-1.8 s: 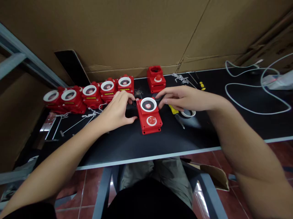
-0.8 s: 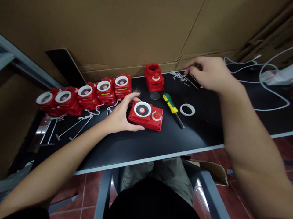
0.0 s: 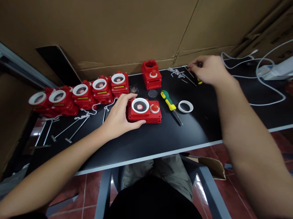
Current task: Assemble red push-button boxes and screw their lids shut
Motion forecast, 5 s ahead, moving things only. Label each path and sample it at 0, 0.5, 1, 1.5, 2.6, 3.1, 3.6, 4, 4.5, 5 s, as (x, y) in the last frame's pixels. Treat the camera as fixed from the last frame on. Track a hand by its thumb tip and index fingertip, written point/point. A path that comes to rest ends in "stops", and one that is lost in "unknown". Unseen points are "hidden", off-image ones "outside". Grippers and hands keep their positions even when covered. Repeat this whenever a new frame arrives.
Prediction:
green and yellow screwdriver: (172, 107) (172, 107) (172, 107) (172, 107) (172, 107) (172, 107) (172, 107) (172, 107) (172, 106) (177, 75)
small silver screw: (185, 82) (185, 82) (185, 82) (184, 81) (159, 105) (159, 107) stops

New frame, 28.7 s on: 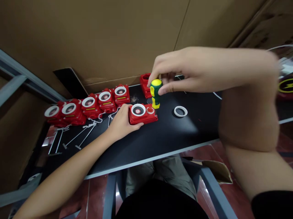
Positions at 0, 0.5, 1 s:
green and yellow screwdriver: (155, 96) (156, 95) (163, 92)
right hand: (159, 91)/(153, 89) (159, 67)/(149, 103) (169, 69)/(160, 101)

